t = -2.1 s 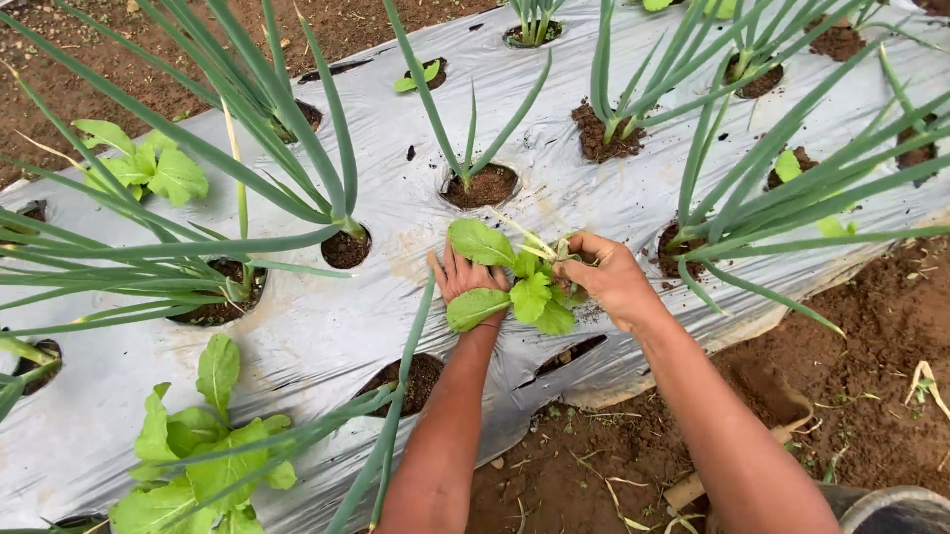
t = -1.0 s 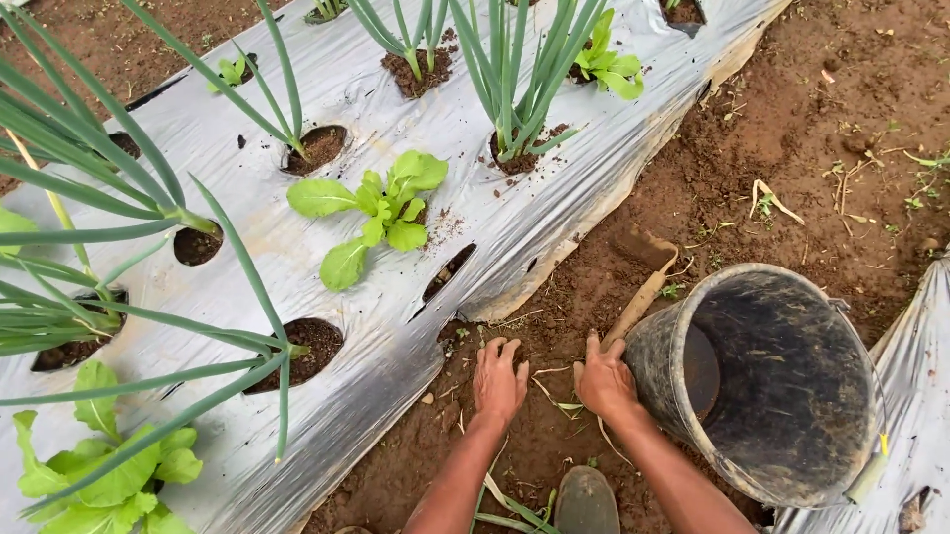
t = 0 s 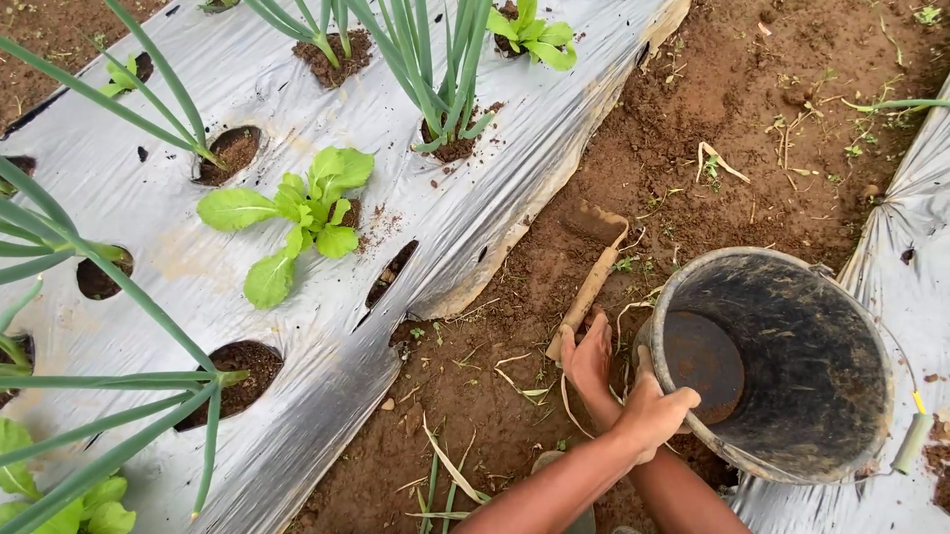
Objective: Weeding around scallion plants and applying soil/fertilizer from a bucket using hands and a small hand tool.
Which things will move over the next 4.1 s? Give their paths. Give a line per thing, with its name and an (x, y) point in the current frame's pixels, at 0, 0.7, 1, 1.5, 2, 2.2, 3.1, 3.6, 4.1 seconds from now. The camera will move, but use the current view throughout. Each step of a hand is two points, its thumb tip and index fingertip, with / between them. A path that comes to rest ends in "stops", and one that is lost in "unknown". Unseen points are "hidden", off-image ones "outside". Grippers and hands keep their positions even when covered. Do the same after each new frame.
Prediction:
small hand hoe with wooden handle: (598, 273) (583, 298) (564, 299) (548, 329) (602, 343) (604, 326) (606, 326) (607, 401) (620, 329)
left hand: (695, 402)/(636, 350) (465, 338)/(452, 320) (465, 345)/(451, 327) (458, 344)/(449, 321) (483, 350)/(474, 325) (511, 385)/(502, 361) (494, 390)/(493, 392) (489, 377)/(486, 367) (478, 373)/(478, 369)
right hand: (566, 326)/(599, 313) (569, 344)/(573, 349) (558, 345)/(560, 349) (557, 373)/(551, 385) (596, 398)/(598, 390) (599, 367)/(608, 363) (602, 369)/(619, 357) (606, 448)/(624, 438) (608, 384)/(612, 384)

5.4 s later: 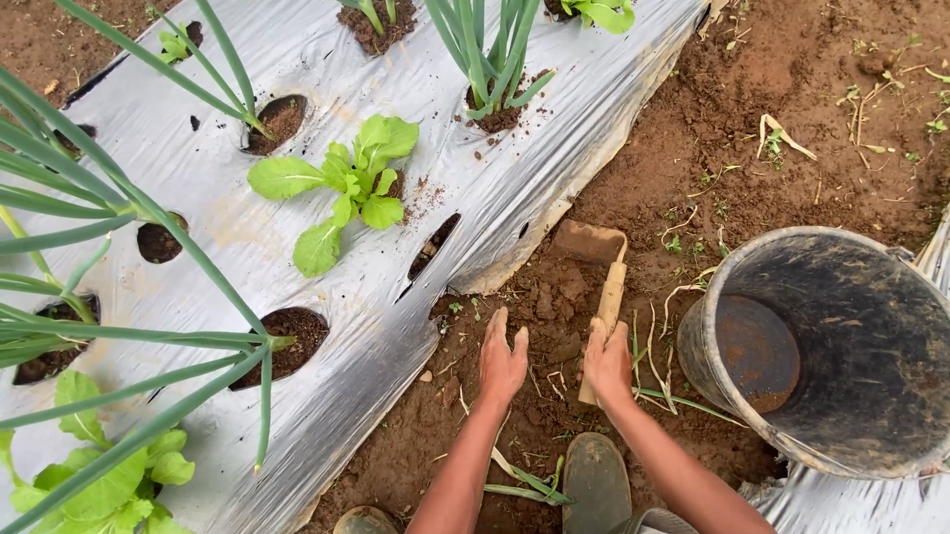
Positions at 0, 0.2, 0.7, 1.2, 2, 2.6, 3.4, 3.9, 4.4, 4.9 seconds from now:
small hand hoe with wooden handle: (612, 288) (602, 273) (604, 288) (601, 292) (615, 295) (673, 170) (589, 289) (597, 333) (642, 296) (640, 292)
left hand: (524, 331)/(506, 309) (526, 335)/(507, 310) (525, 334)/(507, 310) (530, 334)/(509, 307) (540, 337)/(516, 305) (541, 336)/(521, 302) (541, 339)/(522, 304) (541, 337)/(519, 303) (540, 337)/(528, 303) (528, 331)/(515, 304)
right hand: (597, 328)/(597, 338) (592, 313)/(594, 324) (592, 330)/(593, 340) (590, 329)/(594, 336) (608, 340)/(621, 333) (657, 183)/(649, 198) (583, 333)/(585, 344) (596, 381)/(593, 387) (626, 340)/(621, 346) (525, 308)/(548, 267)

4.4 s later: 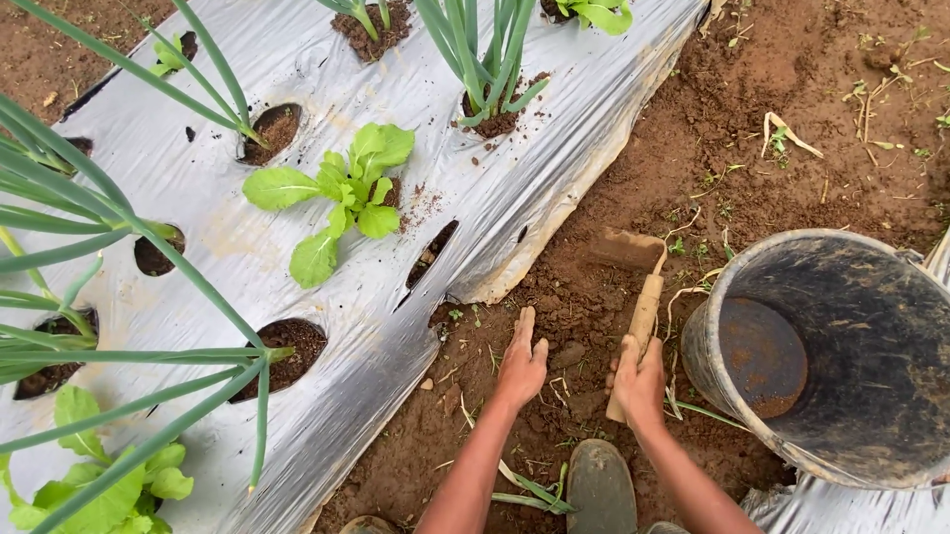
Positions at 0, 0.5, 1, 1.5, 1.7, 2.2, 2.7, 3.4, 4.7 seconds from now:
small hand hoe with wooden handle: (647, 300) (646, 276) stops
handful of brown soil: hidden hidden (542, 323) (558, 320) (543, 302) (337, 117) (278, 128) (269, 136) (276, 132)
left hand: (543, 345)/(530, 309) (530, 339)/(516, 310) (519, 340)/(512, 309) (407, 266)/(409, 245) (346, 251)/(338, 230) (246, 157)/(228, 134) (250, 155)/(236, 137) (264, 159)/(245, 150) (434, 301)/(437, 292)
right hand: (632, 346)/(626, 352) (527, 314)/(550, 272) (529, 330)/(536, 309) (539, 298)/(552, 292) (526, 279)/(534, 269) (298, 89)/(304, 91) (269, 126)/(264, 113) (270, 131)/(268, 135) (515, 313)/(522, 290)

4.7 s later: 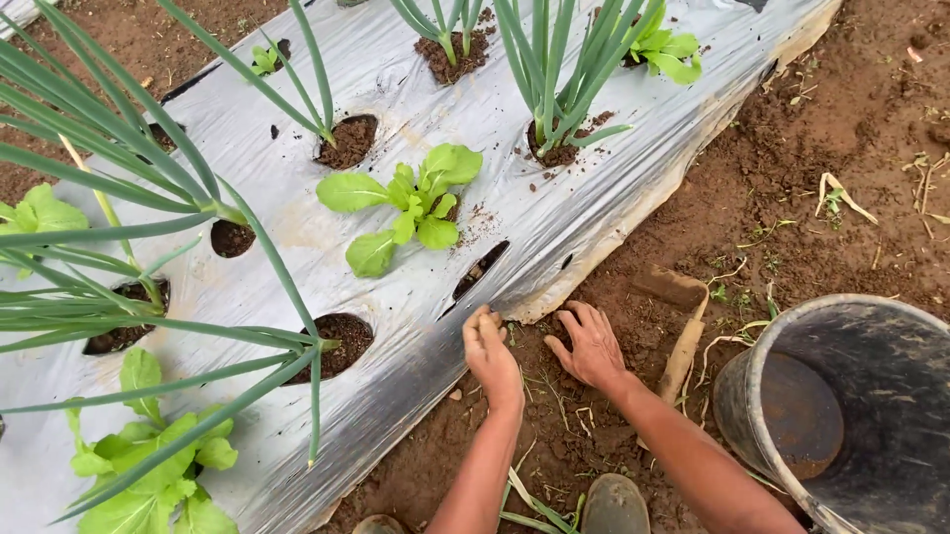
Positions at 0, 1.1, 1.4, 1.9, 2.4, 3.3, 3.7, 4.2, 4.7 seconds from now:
handful of brown soil: hidden (588, 354) (560, 290) (435, 209) (439, 213) (446, 221) (432, 227) (432, 229) (438, 216)
left hand: (479, 318)/(481, 310) (508, 313)/(511, 297) (442, 259)/(445, 247) (414, 241)/(414, 221) (431, 241)/(424, 226) (412, 239)/(400, 234) (413, 231)/(406, 231) (422, 240)/(412, 239) (421, 240)/(416, 241)
right hand: (549, 340)/(559, 318) (568, 355)/(590, 340) (537, 282)/(563, 273) (425, 195)/(447, 176) (434, 192)/(437, 173) (440, 230)/(442, 215) (432, 218)/(438, 215) (441, 227)/(444, 220) (460, 235)/(461, 226)

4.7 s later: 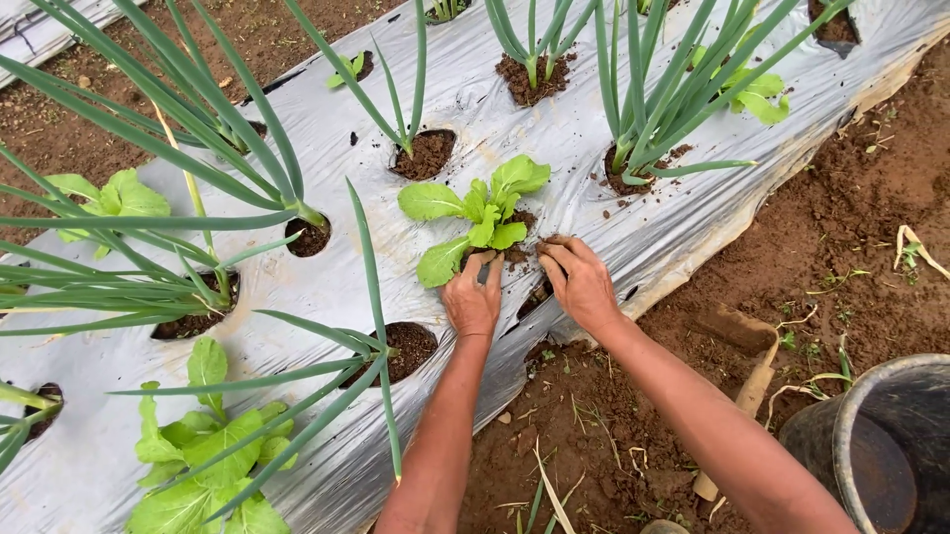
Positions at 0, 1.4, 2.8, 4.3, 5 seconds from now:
small hand hoe with wooden handle: (757, 384) (757, 384) (733, 447) (760, 346) (740, 366)
left hand: (497, 261)/(491, 262) (621, 371)/(617, 370) (644, 407)/(643, 402) (652, 427)/(646, 402) (687, 452)/(679, 404)
right hand: (539, 260)/(540, 251) (667, 395)/(673, 385) (732, 491)/(748, 481) (749, 374)/(742, 383) (738, 409)/(735, 412)

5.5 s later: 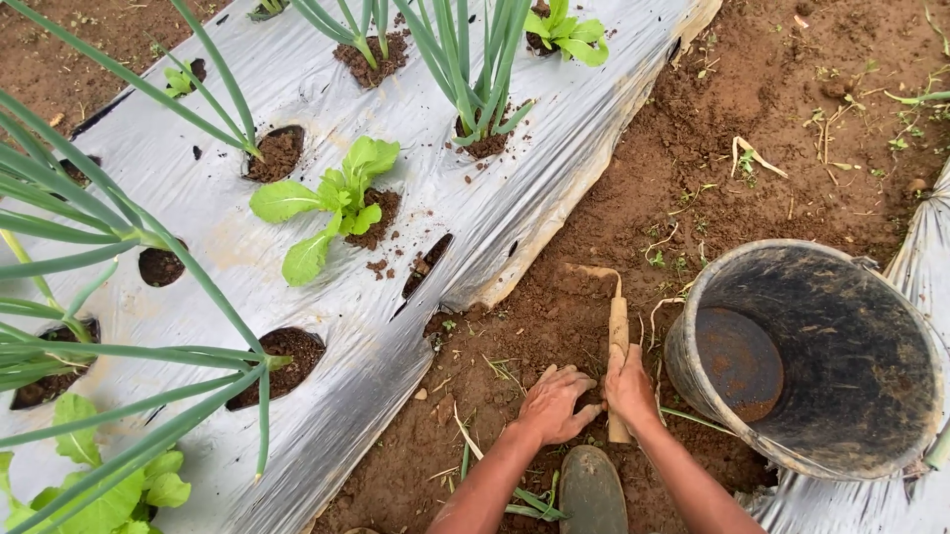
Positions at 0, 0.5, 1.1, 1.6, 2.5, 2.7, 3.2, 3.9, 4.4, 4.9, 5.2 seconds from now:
small hand hoe with wooden handle: (617, 322) (615, 354) (607, 297) (607, 280) (605, 322) (603, 331) (596, 367) (633, 312) stops
left hand: (597, 406)/(592, 382) (540, 342)/(542, 337) (535, 353)/(523, 330) (539, 356)/(525, 331) (539, 356)/(525, 330) (539, 353)/(526, 328) (539, 357)/(519, 321) (534, 356)/(529, 329) (525, 362)/(528, 330) (532, 367)/(531, 336) (532, 367)/(531, 338)
right hand: (615, 365)/(622, 357) (615, 396)/(618, 392) (607, 332)/(608, 341) (603, 314)/(601, 321) (605, 354)/(604, 365) (604, 370)/(605, 377) (599, 407)/(603, 395) (576, 348)/(592, 318) (534, 348)/(541, 324) (540, 357)/(551, 340) (547, 357)/(554, 344)

